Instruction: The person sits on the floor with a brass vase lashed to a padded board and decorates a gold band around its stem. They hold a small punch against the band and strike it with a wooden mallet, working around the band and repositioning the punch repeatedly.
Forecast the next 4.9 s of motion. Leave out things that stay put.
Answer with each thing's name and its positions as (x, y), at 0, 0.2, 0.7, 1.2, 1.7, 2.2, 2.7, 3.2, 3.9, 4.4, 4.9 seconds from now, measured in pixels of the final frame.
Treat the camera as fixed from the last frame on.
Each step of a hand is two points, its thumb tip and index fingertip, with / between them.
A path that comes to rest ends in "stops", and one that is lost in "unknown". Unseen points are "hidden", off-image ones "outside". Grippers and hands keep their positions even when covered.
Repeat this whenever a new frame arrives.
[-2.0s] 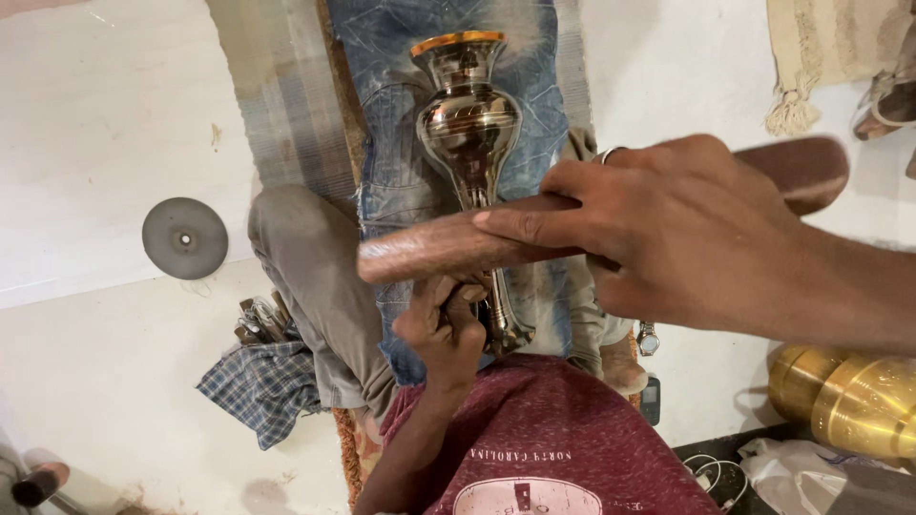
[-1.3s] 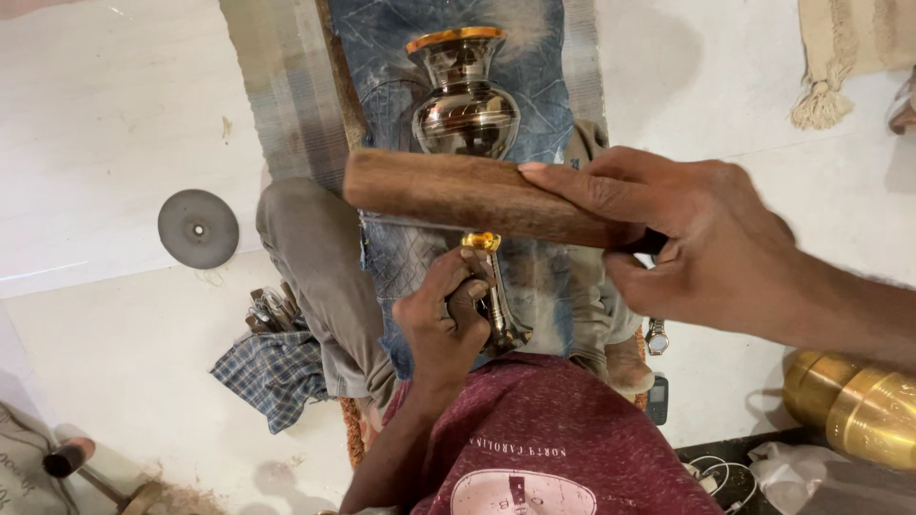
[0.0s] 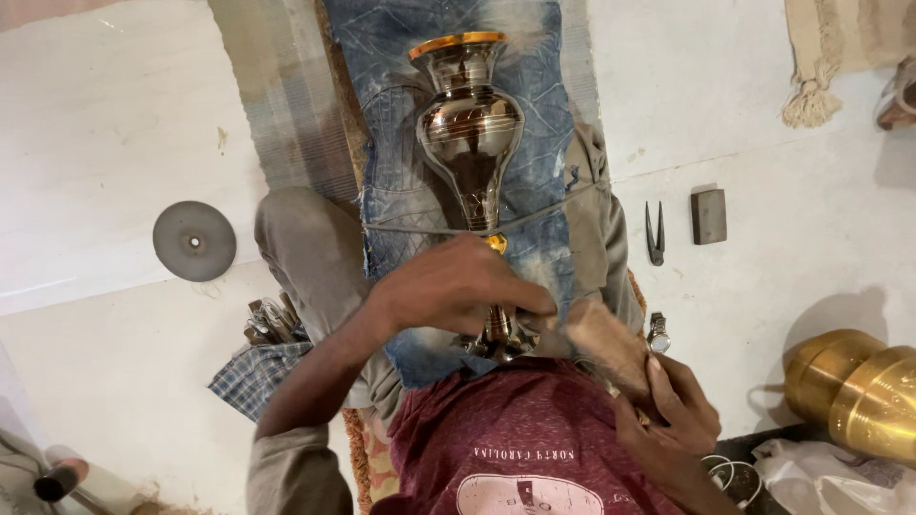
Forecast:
wooden mallet stick: (634, 366) (642, 345) (526, 242) (594, 200) (561, 202) (553, 234) (636, 230) (652, 261) (603, 252) (587, 235) (524, 383)
small metal punch: (532, 316) (460, 267) (449, 283) (459, 293) (455, 289) (464, 292) hidden hidden (467, 287) (465, 283) (462, 280)
left hand: (519, 297)/(536, 305) (459, 258)/(456, 237) (453, 291)/(454, 271) (456, 291)/(459, 287) (462, 293)/(462, 289) (466, 302)/(456, 275) (475, 301)/(487, 287) (500, 324)/(516, 269) (462, 294)/(469, 272) (457, 301)/(457, 290) (472, 287)/(443, 251)
right hand: (630, 386)/(654, 349) (618, 370)/(657, 324) (566, 260)/(520, 220) (594, 245)/(458, 199) (594, 244)/(465, 196) (610, 269)/(492, 212) (637, 253)/(531, 222) (688, 294)/(659, 237) (624, 299)/(615, 228) (611, 258)/(510, 239) (530, 360)/(539, 331)

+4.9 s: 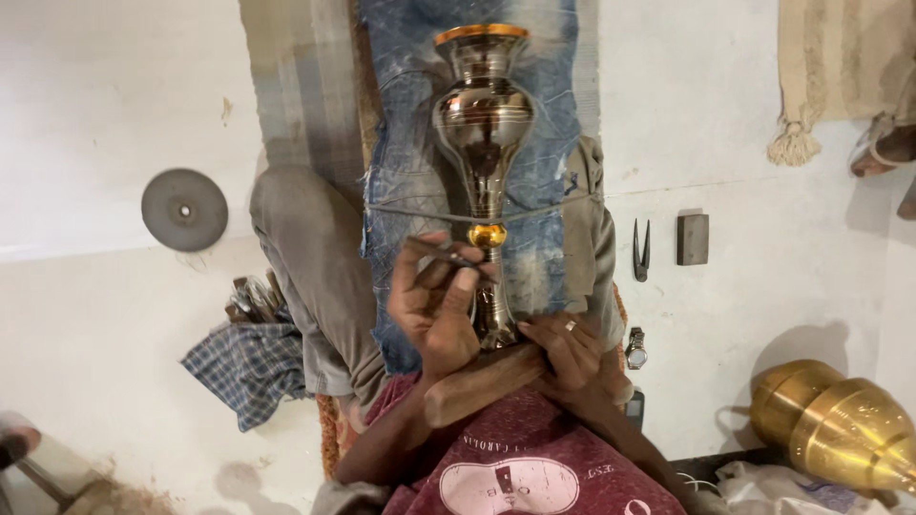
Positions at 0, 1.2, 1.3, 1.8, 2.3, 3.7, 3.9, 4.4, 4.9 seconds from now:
wooden mallet stick: (508, 375) (615, 218) (635, 206) (652, 211) (656, 238) (649, 222) (628, 199) (631, 201) (601, 194)
small metal punch: (461, 263) (501, 245) (498, 244) (504, 244) (532, 243) (503, 247) (497, 245) (483, 245) (483, 260)
left hand: (470, 271)/(445, 234) (493, 249)/(499, 221) (492, 251)/(494, 221) (489, 273)/(510, 217) (505, 292)/(534, 224) (475, 268)/(510, 226) (482, 273)/(501, 232) (462, 261)/(477, 237) (466, 276)/(473, 245)
right hand: (515, 354)/(528, 325) (617, 271)/(627, 193) (642, 256)/(639, 177) (665, 250)/(630, 182) (661, 273)/(659, 205) (649, 270)/(651, 200) (658, 250)/(619, 198) (656, 240)/(574, 177) (641, 237)/(549, 161)

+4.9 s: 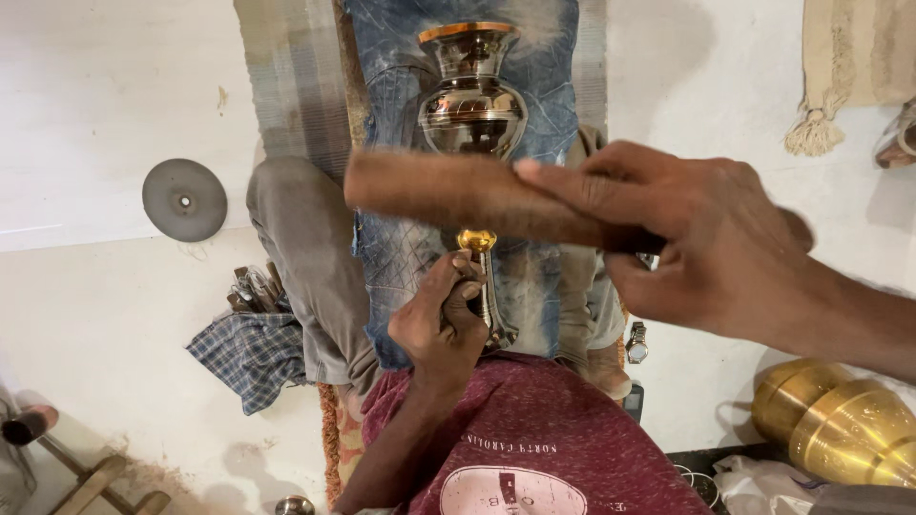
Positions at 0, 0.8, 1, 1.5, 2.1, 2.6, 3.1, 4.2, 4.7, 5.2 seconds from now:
wooden mallet stick: (580, 209) (652, 246) (637, 292) (609, 340) (620, 242) (599, 237) (531, 207) (598, 311) (597, 261) (538, 235)
small metal punch: (467, 267) (504, 261) (519, 273) (513, 282) (475, 263) (456, 272) (447, 275) (498, 303) (461, 267) (459, 273)
left hand: (450, 282)/(455, 253) (471, 301)/(502, 245) (478, 303)/(521, 260) (492, 277)/(528, 276) (454, 274)/(475, 244) (442, 276)/(458, 253) (439, 288)/(441, 264) (463, 296)/(502, 289) (449, 273)/(468, 253) (446, 278)/(453, 269)
right hand: (622, 253)/(523, 176) (657, 306)/(646, 236) (645, 336)/(638, 281) (598, 365)/(626, 328) (611, 284)/(612, 226) (595, 263)/(507, 204) (581, 251)/(459, 173) (615, 346)/(602, 291) (599, 310)/(595, 237) (592, 285)/(501, 216)

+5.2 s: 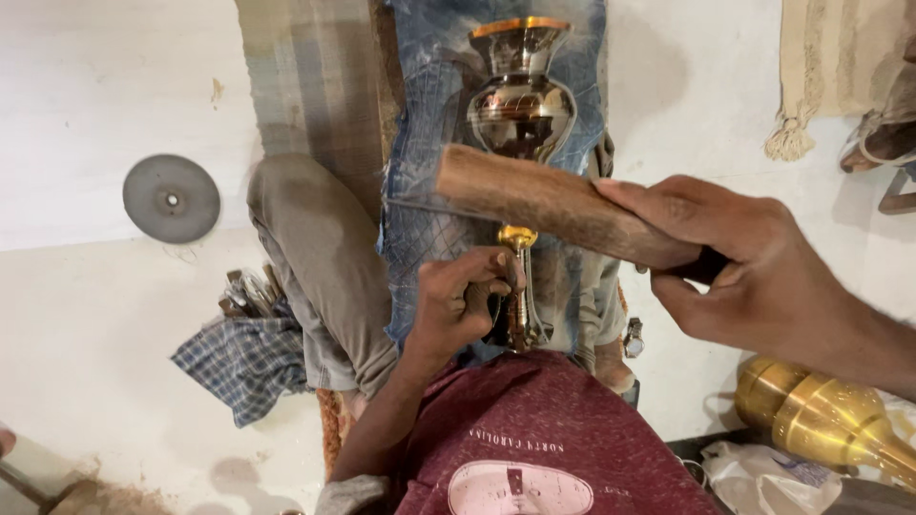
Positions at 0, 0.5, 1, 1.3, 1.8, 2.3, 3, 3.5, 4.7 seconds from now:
wooden mallet stick: (615, 226) (675, 201) (623, 235) (621, 269) (711, 267) (719, 211) (644, 211) (686, 282) (701, 308)
small metal punch: (507, 269) (495, 272) (525, 236) (537, 247) (533, 253) (503, 239) (532, 239) (565, 252) (515, 264)
left hand: (490, 274)/(502, 264) (484, 284)/(498, 262) (515, 257)/(524, 238) (507, 253)/(547, 225) (489, 260)/(538, 237) (485, 251)/(506, 227) (521, 252)/(535, 233) (515, 269)/(570, 240) (496, 274)/(524, 262)
right hand: (664, 275)/(583, 206) (690, 241)/(572, 193) (597, 278)/(623, 213) (616, 314)/(641, 251) (703, 306)/(704, 249) (696, 243)/(603, 166) (680, 261)/(646, 174) (669, 330)/(686, 268) (700, 345)/(684, 281)

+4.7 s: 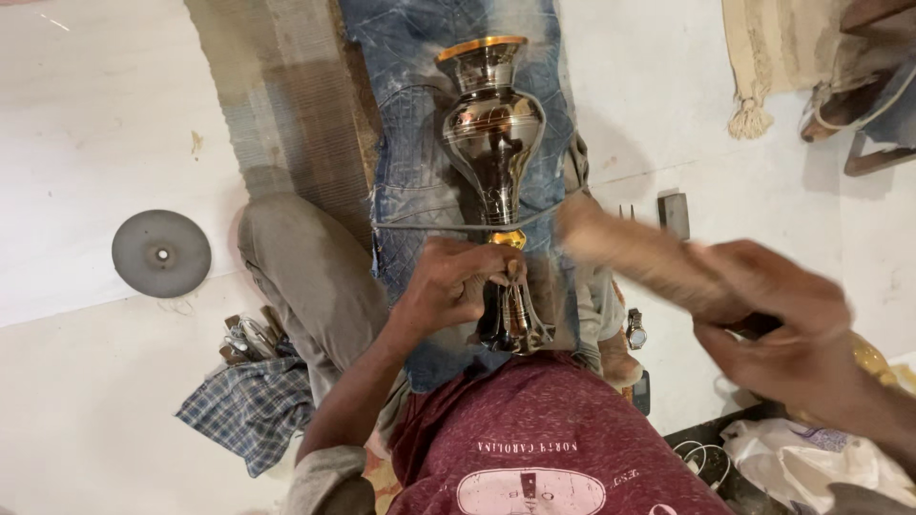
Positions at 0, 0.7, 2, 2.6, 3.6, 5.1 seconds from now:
wooden mallet stick: (694, 283) (670, 177) (666, 281) (683, 319) (641, 230) (657, 264)
small metal punch: (511, 267) (486, 259) hidden hidden (512, 267) hidden
left hand: (494, 279)/(519, 264) (474, 276)/(488, 249) (499, 283)/(534, 256) (504, 298)/(529, 286) (499, 292)/(518, 258) (486, 295)/(506, 262)
right hand: (699, 320)/(674, 260) (668, 208)/(560, 166) (675, 305)/(664, 245) (684, 333)/(676, 300) (668, 259)/(611, 210) (672, 279)/(622, 244)

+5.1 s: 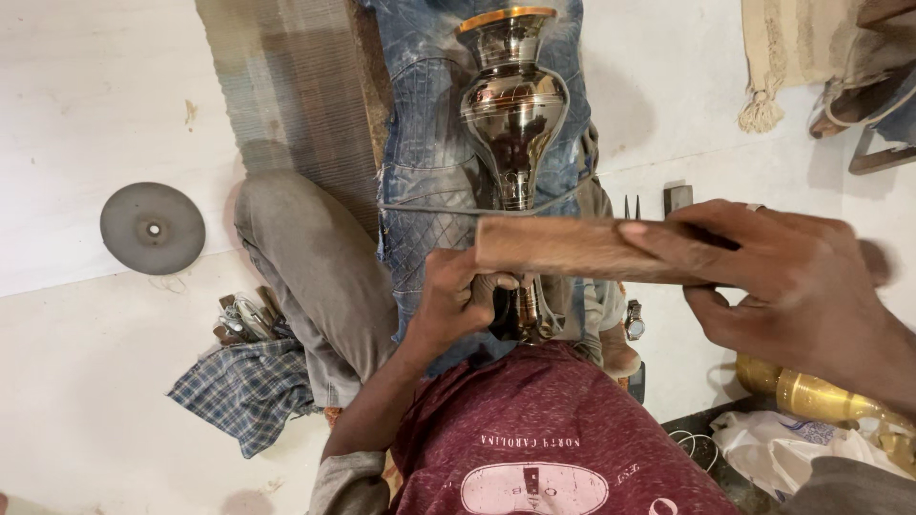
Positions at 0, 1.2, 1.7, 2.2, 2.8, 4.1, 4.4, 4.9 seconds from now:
wooden mallet stick: (680, 255) (682, 243) (580, 306) (575, 294) (685, 193) (652, 330) (627, 309) (693, 287)
small metal punch: hidden hidden (489, 227) (520, 225) (548, 225) (568, 260) (570, 238) (568, 250)
left hand: (496, 281)/(520, 248) (495, 275)/(513, 267) (501, 243)/(487, 208) (525, 239)/(526, 203) (535, 237)/(552, 201) (536, 257)/(584, 259) (520, 252)/(582, 227) (511, 248)/(570, 238)
right hand: (692, 271)/(646, 233) (692, 259)/(626, 221) (570, 335)/(572, 317) (571, 323)/(578, 302) (667, 250)/(688, 172) (643, 348)/(667, 318) (619, 340)/(644, 287) (676, 302)/(713, 263)

